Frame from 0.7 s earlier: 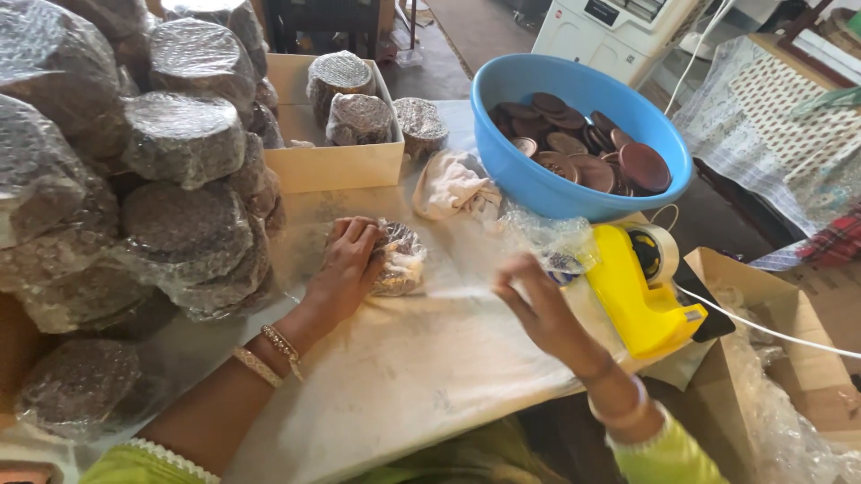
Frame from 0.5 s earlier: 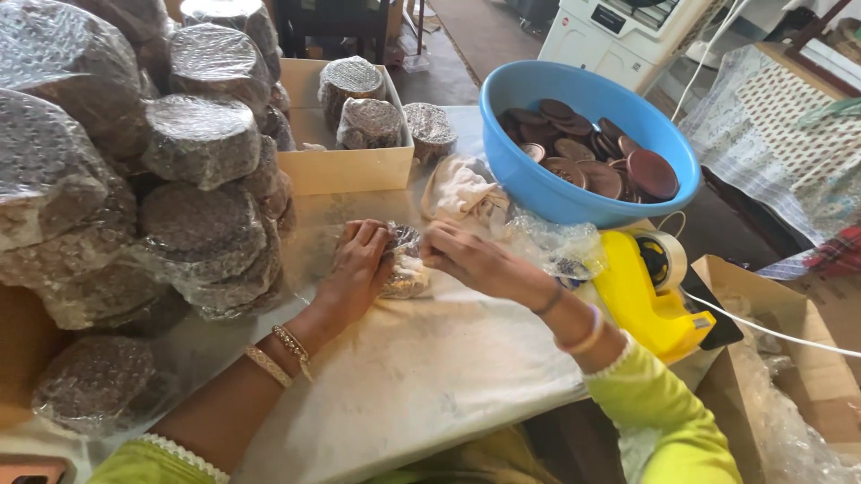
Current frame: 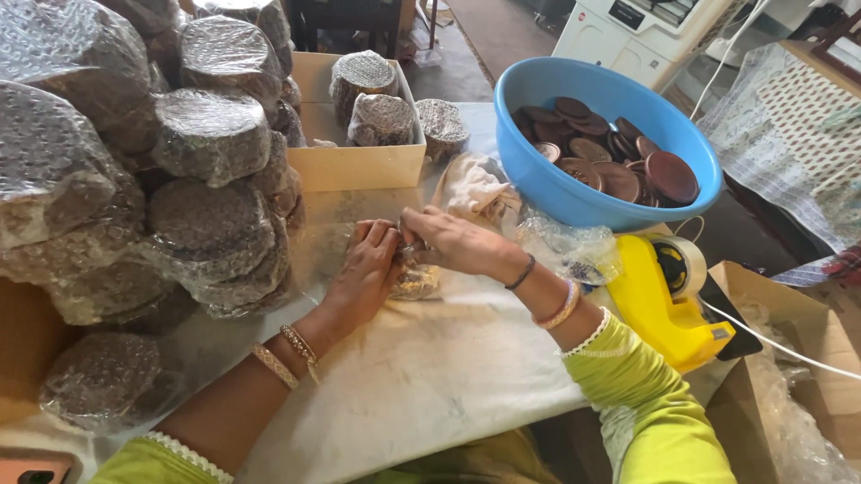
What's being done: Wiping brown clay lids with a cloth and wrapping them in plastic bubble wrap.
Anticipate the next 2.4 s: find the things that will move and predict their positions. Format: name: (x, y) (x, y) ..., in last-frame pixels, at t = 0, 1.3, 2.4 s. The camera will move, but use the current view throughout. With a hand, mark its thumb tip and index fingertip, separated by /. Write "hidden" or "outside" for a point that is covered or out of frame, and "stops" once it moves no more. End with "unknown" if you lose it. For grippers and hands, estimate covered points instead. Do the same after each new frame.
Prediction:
right hand: (412, 260)/(414, 238) (414, 253)/(404, 232) (416, 241)/(409, 231)

